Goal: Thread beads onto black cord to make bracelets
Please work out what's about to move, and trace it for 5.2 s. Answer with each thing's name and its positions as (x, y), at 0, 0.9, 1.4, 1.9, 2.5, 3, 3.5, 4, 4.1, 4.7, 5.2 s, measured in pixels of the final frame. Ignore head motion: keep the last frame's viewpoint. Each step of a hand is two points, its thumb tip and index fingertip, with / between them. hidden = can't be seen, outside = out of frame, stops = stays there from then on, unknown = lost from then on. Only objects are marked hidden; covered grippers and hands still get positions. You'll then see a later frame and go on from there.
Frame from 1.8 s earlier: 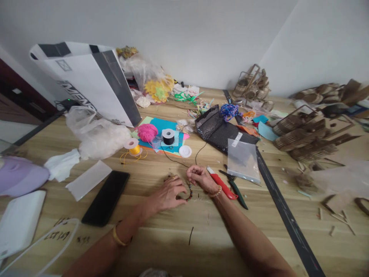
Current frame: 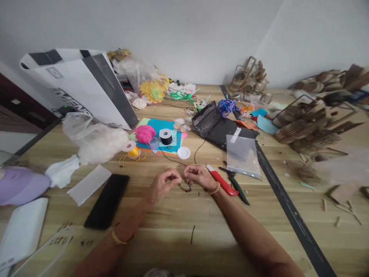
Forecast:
left hand: (180, 179)/(179, 182) (179, 176)/(177, 179) (179, 176)/(179, 176) (175, 182)/(180, 174) (168, 172)/(175, 170) (171, 179)/(176, 182) (168, 177)/(173, 182) (165, 169)/(168, 173) (165, 172)/(166, 174) (162, 179)/(163, 180) (163, 178)/(162, 179)

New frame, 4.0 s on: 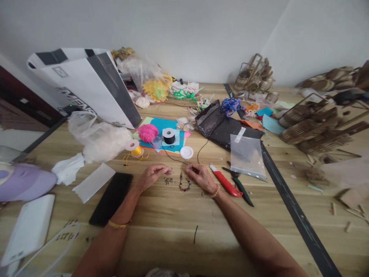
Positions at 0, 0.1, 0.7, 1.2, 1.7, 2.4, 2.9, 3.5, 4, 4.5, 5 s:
left hand: (168, 169)/(172, 173) (169, 172)/(169, 173) (165, 178)/(166, 180) (166, 177)/(165, 179) (174, 175)/(173, 175) (173, 175)/(173, 174) (171, 177)/(173, 179) (175, 182)/(176, 184) (175, 179)/(176, 181) (178, 177)/(177, 176) (179, 179)/(177, 177)
right hand: (186, 170)/(187, 174) (186, 170)/(187, 174) (186, 169)/(187, 174) (187, 169)/(187, 173) (189, 169)/(188, 171) (189, 169)/(188, 172) (189, 169)/(188, 171) (191, 167)/(190, 169) (192, 166)/(191, 168) (182, 179)/(182, 181) (181, 179)/(182, 182)

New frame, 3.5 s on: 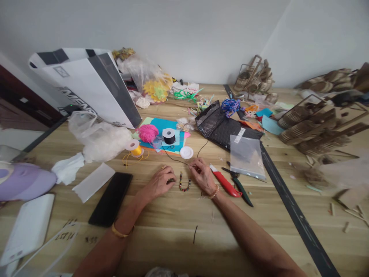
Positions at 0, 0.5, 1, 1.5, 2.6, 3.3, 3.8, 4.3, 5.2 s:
left hand: (174, 182)/(176, 184) (175, 179)/(176, 181) (178, 177)/(177, 176) (179, 178)/(177, 177) (178, 177)/(177, 176) (180, 179)/(179, 178) (180, 179)/(177, 180) (180, 177)/(178, 178) (173, 173)/(174, 174)
right hand: (191, 167)/(189, 169) (192, 166)/(191, 168) (181, 179)/(181, 181) (181, 179)/(182, 182) (181, 179)/(182, 182) (181, 179)/(181, 182) (181, 180)/(181, 182) (184, 175)/(183, 175) (185, 172)/(185, 174)

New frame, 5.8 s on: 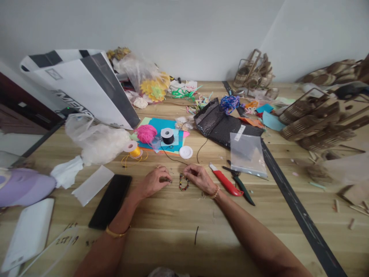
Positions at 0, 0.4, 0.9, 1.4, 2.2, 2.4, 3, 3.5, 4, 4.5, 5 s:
left hand: (169, 183)/(172, 183) (170, 178)/(171, 180) (169, 182)/(171, 183) (169, 181)/(171, 183) (177, 179)/(178, 177) stops

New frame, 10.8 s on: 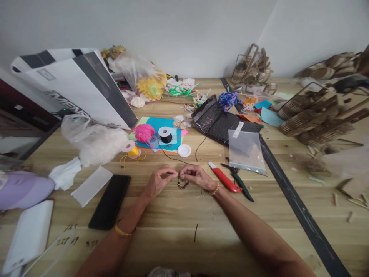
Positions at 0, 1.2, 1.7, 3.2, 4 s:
left hand: (178, 175)/(178, 177) (168, 177)/(169, 178) (168, 175)/(169, 177) (173, 174)/(172, 174) (177, 177)/(176, 177)
right hand: (180, 177)/(180, 178) (183, 172)/(185, 173) (183, 170)/(184, 172) (182, 174)/(183, 175) (180, 177)/(182, 180)

